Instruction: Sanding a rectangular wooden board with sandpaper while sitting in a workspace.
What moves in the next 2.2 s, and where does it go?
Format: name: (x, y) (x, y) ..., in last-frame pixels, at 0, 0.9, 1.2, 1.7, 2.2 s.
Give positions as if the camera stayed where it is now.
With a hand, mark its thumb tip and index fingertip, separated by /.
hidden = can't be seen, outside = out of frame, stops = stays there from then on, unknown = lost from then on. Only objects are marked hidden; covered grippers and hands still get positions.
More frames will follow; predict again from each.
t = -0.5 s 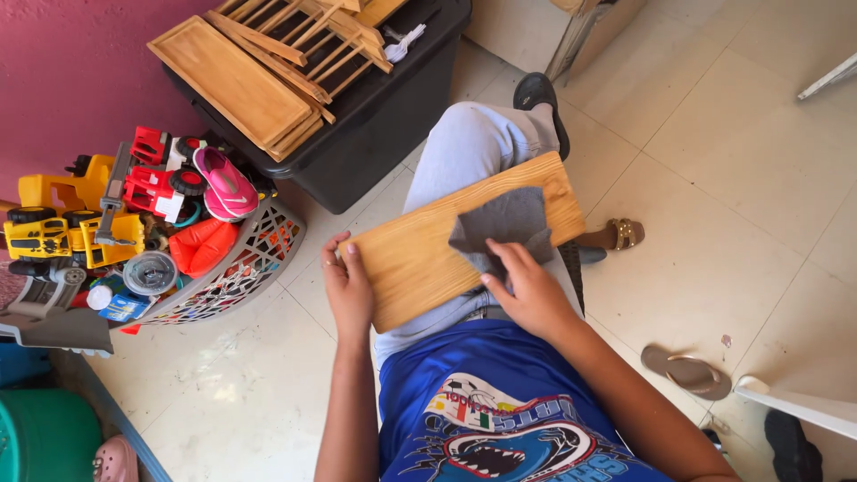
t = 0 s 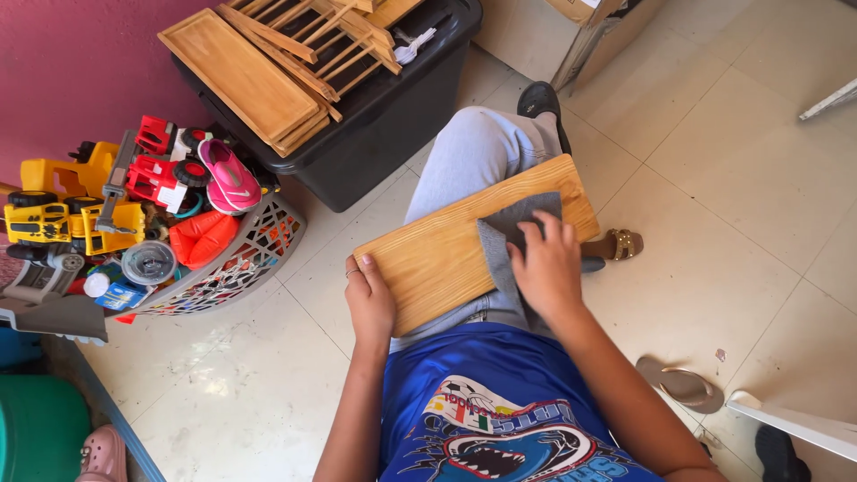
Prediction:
gray sandpaper sheet: (513, 234) (579, 202) (623, 194) (771, 242) (546, 220)
left hand: (366, 255)/(367, 255) (382, 250)/(392, 248) stops
right hand: (510, 244)/(524, 228) (562, 191)/(580, 173) (664, 194)/(648, 180) outside (497, 230)/(507, 226)

